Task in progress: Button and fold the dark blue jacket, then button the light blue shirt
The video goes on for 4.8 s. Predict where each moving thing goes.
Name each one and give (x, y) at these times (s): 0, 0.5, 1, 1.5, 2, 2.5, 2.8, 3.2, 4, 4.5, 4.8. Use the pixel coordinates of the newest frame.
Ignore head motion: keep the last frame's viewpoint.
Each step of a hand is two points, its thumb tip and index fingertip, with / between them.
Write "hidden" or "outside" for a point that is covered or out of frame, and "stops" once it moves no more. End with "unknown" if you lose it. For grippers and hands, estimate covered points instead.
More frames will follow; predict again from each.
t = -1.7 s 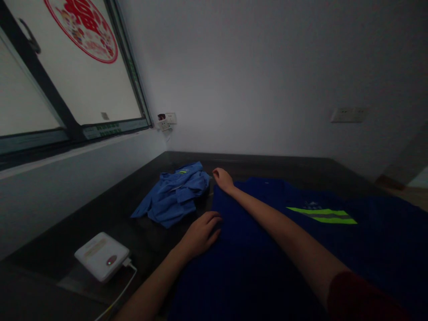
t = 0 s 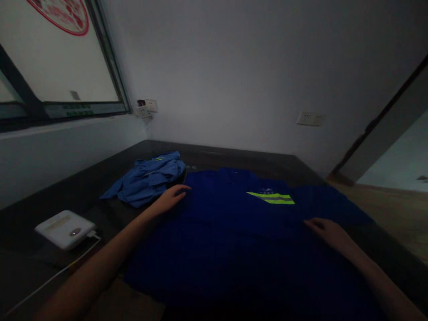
dark blue jacket: (237, 232) (238, 231) (231, 230) (235, 230) (235, 231) (239, 230) (239, 230) (233, 225) (227, 230) stops
left hand: (185, 191)/(190, 187) (189, 176)/(185, 179) (190, 177)/(187, 175) (182, 169)/(186, 166) (199, 183)/(197, 176) (176, 184)/(179, 181) (167, 212)/(171, 204) (168, 206)/(171, 204) (168, 206)/(173, 203) (166, 204)/(168, 204) (166, 203)/(167, 205)
right hand: (303, 221)/(305, 228) (285, 220)/(288, 210) (291, 232)/(301, 209) (293, 236)/(287, 226) (294, 238)/(286, 231) (299, 207)/(293, 205) (227, 177)/(223, 177) (190, 172)/(190, 169) (190, 169)/(189, 169) (190, 167)/(190, 168) (194, 170)/(192, 168)

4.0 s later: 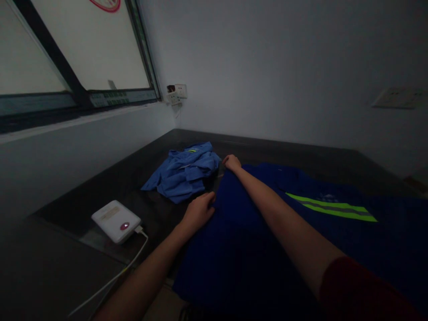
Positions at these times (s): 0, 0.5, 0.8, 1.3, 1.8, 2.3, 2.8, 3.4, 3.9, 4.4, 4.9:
left hand: (210, 207)/(215, 204) (207, 203)/(208, 204) (207, 202)/(207, 205) (201, 204)/(205, 201) (226, 214)/(228, 199) (225, 213)/(223, 197) (223, 211)/(221, 196) (222, 211)/(219, 195) (221, 210)/(222, 197) (220, 210)/(224, 197) (227, 198)/(226, 191)
right hand: (226, 164)/(223, 163) (225, 161)/(225, 162) (230, 165)/(227, 163) (227, 163)/(224, 164) (221, 177)/(218, 173) (211, 175)/(213, 169) (226, 186)/(221, 181) (216, 185)/(216, 176) (218, 183)/(219, 175) (304, 226)/(296, 208) (337, 236)/(326, 216)

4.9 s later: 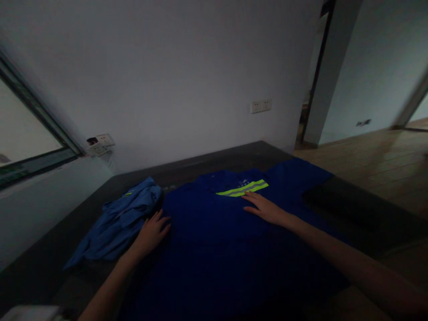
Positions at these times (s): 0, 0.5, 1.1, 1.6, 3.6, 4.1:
left hand: (169, 224)/(171, 217) (180, 200)/(175, 195) (180, 200)/(177, 195) (182, 201)/(179, 194) (234, 215)/(237, 203) (212, 192)/(218, 194)
right hand: (243, 210)/(240, 198) (239, 219)/(234, 205) (239, 220)/(234, 205) (242, 219)/(237, 204) (305, 152)/(309, 147) (262, 211)/(247, 207)

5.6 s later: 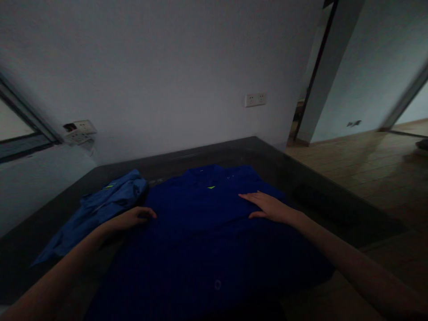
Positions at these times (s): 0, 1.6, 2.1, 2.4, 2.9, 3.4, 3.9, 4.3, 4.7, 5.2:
dark blue jacket: (211, 236) (212, 238) (212, 238) (213, 238) (213, 237) (213, 236) (213, 235) (212, 235) (214, 231) (211, 216)
left hand: (154, 215)/(155, 217) (158, 219)/(149, 204) unknown
right hand: (249, 215)/(240, 196) (283, 199)/(274, 196) (279, 214)/(273, 204) (272, 189)/(268, 189) (249, 168)/(252, 169) (259, 160)/(259, 160) (250, 191)/(249, 182) (275, 192)/(275, 181) (285, 202)/(277, 195) (286, 198)/(280, 198)

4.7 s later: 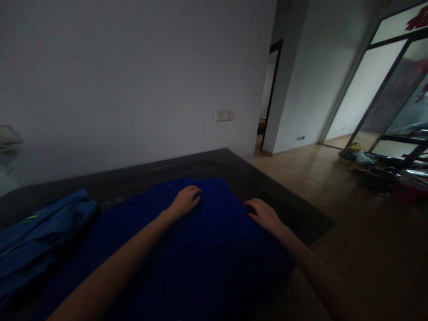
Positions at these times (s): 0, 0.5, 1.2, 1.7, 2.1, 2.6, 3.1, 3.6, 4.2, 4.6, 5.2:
dark blue jacket: (181, 255) (177, 238) (180, 234) (180, 241) (178, 245) (179, 243) (180, 238) (179, 238) (181, 247) (180, 243) (185, 247)
left hand: (199, 197)/(202, 193) (224, 178)/(220, 180) (223, 172)/(222, 173) (227, 192)/(230, 186) (228, 185)/(226, 179) (231, 191)/(231, 189) (233, 190)/(230, 189) (231, 184)/(231, 183) (232, 188)/(231, 182) (230, 182)/(227, 177) (171, 180)/(173, 172)
right hand: (250, 211)/(244, 205) (252, 207)/(247, 208) (254, 208)/(249, 209) (226, 212)/(221, 204) (227, 208)/(230, 198) (237, 201)/(235, 197) (238, 205)/(234, 199) (241, 202)/(238, 202) (228, 208)/(225, 199) (225, 216)/(228, 202) (226, 214)/(228, 202)

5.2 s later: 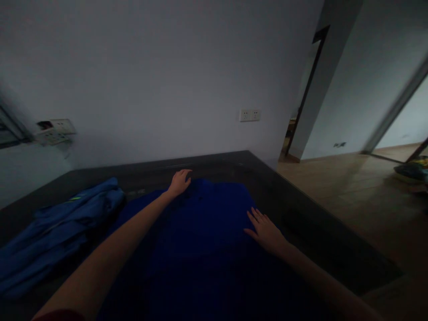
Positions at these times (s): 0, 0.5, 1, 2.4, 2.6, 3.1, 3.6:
dark blue jacket: (197, 254) (197, 250) (195, 249) (191, 241) (189, 248) (198, 260) (198, 253)
left hand: (189, 180)/(192, 172) (136, 202)/(135, 197) (133, 206)/(123, 210) (122, 200)/(127, 190) (136, 203)/(138, 195) (144, 208)/(143, 199) (145, 205)/(146, 195)
right hand: (244, 227)/(247, 213) (246, 186)/(248, 188) (239, 189)/(246, 189) (234, 177)/(233, 170) (226, 185)/(227, 178) (227, 198)/(230, 189) (227, 198)/(231, 190)

